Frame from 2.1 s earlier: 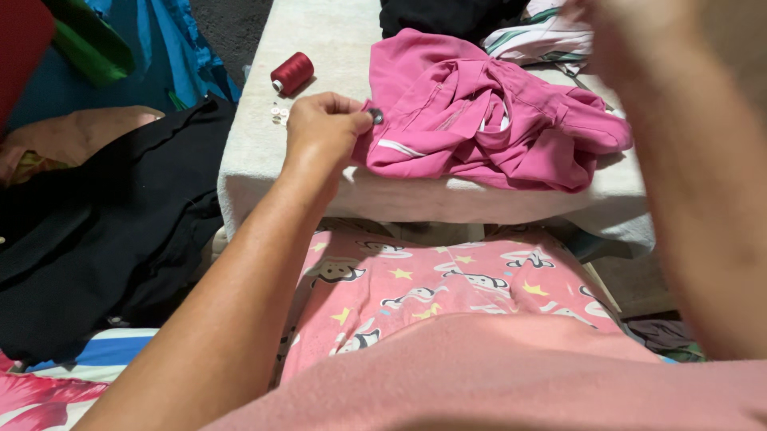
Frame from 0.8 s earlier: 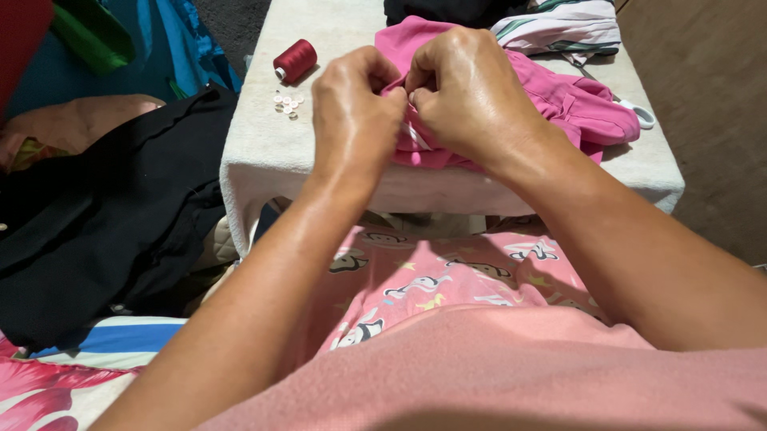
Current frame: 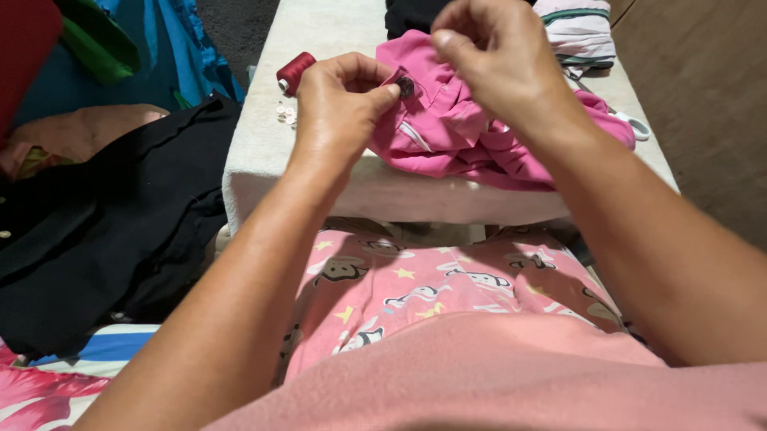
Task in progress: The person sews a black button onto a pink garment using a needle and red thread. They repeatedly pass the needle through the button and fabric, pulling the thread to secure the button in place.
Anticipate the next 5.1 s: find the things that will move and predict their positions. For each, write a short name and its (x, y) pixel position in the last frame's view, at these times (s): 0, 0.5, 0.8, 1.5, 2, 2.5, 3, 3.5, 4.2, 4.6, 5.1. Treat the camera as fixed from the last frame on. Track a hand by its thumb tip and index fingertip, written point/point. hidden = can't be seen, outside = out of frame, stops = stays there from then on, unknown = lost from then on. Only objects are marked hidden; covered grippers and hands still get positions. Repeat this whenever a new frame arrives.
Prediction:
pink garment: (461, 120) (455, 140) (466, 113) (481, 108) (476, 109) (479, 105) (476, 103) (533, 108) (540, 110) (448, 130) (442, 124)
black button: (405, 86) (425, 95) (408, 87) (407, 93) (410, 100) (420, 105) (399, 101) (391, 97) (391, 86) (398, 72) (406, 67)
needle with red thread: hidden hidden hidden hidden hidden hidden hidden (397, 96) (406, 78) (414, 68) (407, 60)
left hand: (396, 88)/(397, 79) (412, 98)/(413, 89) (397, 91)/(406, 86) (395, 91)/(401, 93) (399, 99)/(407, 99) (408, 102)/(420, 100) (387, 92)/(393, 94) (381, 85)/(387, 85) (390, 92)/(389, 90) (393, 82)/(395, 68) (386, 88)/(379, 63)
right hand: (431, 46)/(433, 39) (423, 68)/(431, 73) (490, 25)/(488, 33) (547, 3)/(543, 11) outside/(522, 7) (516, 13)/(508, 14) (501, 7)/(490, 22) (400, 93)/(402, 94) (410, 77)/(414, 81) (425, 65)/(430, 68) (421, 59)/(418, 55)

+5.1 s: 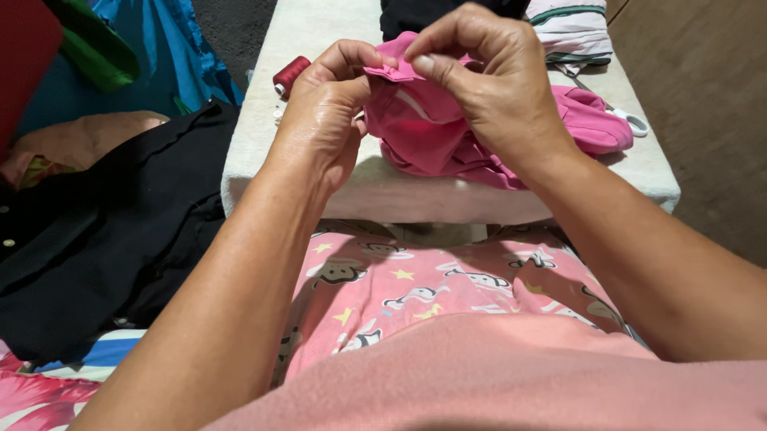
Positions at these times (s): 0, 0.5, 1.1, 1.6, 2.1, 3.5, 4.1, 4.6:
needle with red thread: (401, 62) (407, 62) (414, 61) (401, 70) (401, 79) hidden hidden hidden
left hand: (381, 90)/(374, 65) (378, 76)/(372, 66) (393, 68)/(400, 61) (387, 69)/(383, 75) (392, 82)/(386, 83) (371, 58)/(369, 47) (406, 60)/(410, 57) (398, 67)/(395, 68)
right hand: (415, 61)/(412, 56) (425, 49)/(436, 52) (427, 44)/(425, 48) (417, 69)/(418, 59) (423, 75)/(418, 62) (430, 76)/(425, 70) (431, 72)/(424, 68) (427, 58)/(424, 45)

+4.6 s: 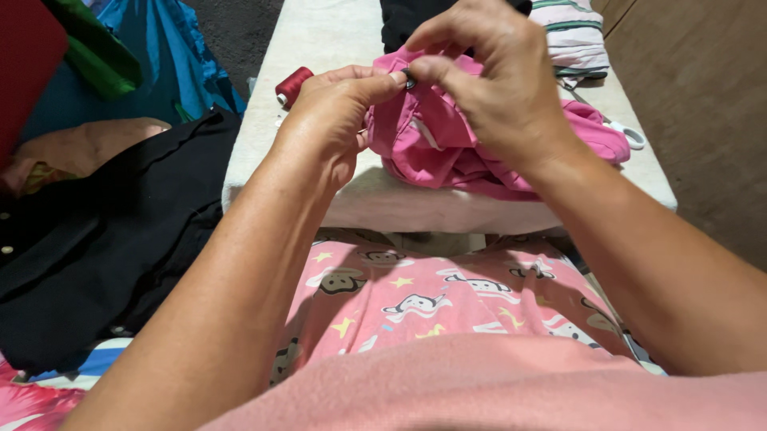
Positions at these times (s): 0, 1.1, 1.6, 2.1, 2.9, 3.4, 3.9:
pink garment: (449, 129) (476, 121) (479, 121) (472, 120) (426, 149) (534, 125) (526, 118)
black button: (409, 81) (380, 105) (375, 118) (385, 103) (390, 111) (392, 115) hidden
left hand: (398, 77)/(396, 78) (371, 102)/(365, 105) (363, 119)/(358, 124) (374, 101)/(368, 101) (380, 104)/(371, 98) (387, 111)/(372, 100) (391, 109)/(383, 96)

